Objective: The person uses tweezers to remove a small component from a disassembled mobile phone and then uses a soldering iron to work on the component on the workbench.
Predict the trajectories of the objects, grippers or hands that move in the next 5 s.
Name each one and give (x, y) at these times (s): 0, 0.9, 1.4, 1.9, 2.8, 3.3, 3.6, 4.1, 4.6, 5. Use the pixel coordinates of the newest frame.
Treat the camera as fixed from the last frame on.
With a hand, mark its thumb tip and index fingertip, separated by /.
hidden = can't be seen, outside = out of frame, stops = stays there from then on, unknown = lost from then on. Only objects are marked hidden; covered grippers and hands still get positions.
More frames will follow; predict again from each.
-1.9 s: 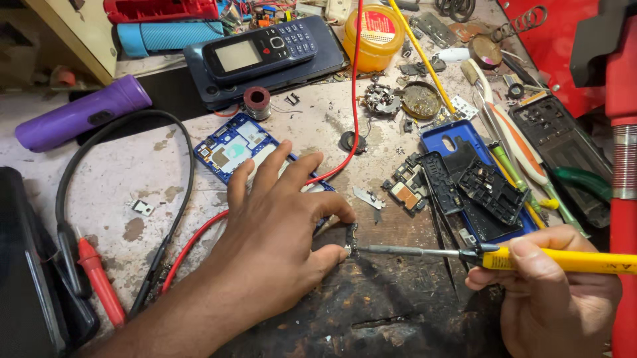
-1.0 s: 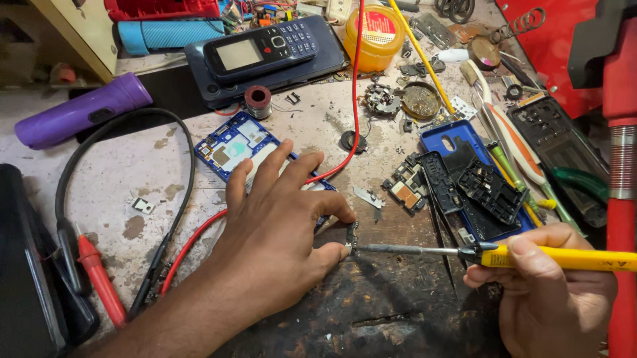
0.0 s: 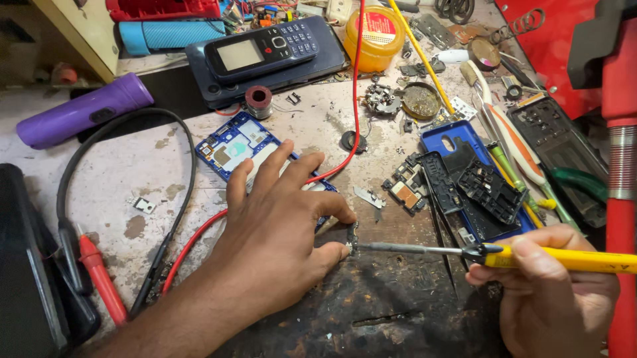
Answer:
yellow-handled soldering iron: (499, 256) (493, 256) (495, 257) (495, 257) (493, 255) (589, 142) (537, 92) (551, 90) (555, 109) (524, 101)
left hand: (341, 256)/(346, 222) (339, 257)/(346, 222) (340, 257)/(346, 222) (340, 257)/(345, 223) (339, 256)/(345, 223) (340, 257)/(350, 219) (340, 255)/(348, 218) (341, 254)/(348, 216) (340, 249)/(351, 211) (340, 247)/(350, 208)
right hand: (531, 250)/(525, 249) (522, 248)/(513, 251) (526, 247)/(518, 249) (525, 249)/(517, 252) (522, 248)/(513, 253) (636, 142)/(620, 150) (556, 76)/(581, 67) (577, 90)/(592, 74) (581, 109)/(593, 114) (533, 91)/(561, 90)

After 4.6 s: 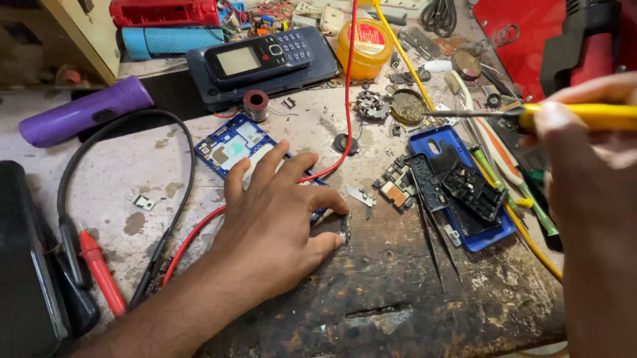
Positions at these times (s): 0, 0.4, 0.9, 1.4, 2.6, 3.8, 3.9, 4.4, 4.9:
yellow-handled soldering iron: (532, 116) (505, 108) (505, 106) (597, 126) (448, 211) (444, 214) (443, 216) (453, 210) (447, 215)
right hand: (555, 116)/(566, 120) (513, 100)/(537, 99) (513, 96)/(538, 92) (607, 168)/(585, 167) (460, 201)/(477, 187) (453, 206)/(469, 192) (450, 206)/(468, 192) (474, 197)/(487, 189) (464, 204)/(476, 193)

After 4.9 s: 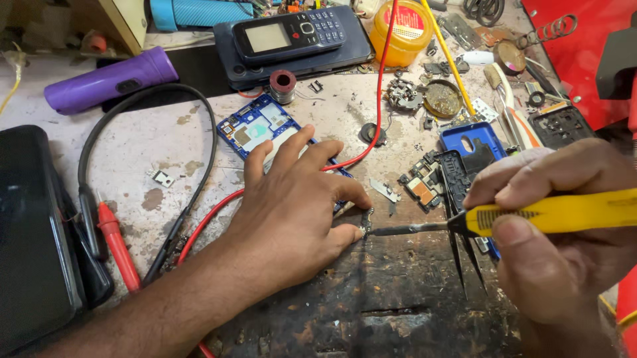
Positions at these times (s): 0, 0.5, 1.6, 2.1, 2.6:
right hand: (508, 210)/(522, 198) (502, 217)/(518, 201) (514, 228)/(528, 219) (500, 224)/(515, 218) (512, 222)/(526, 208)

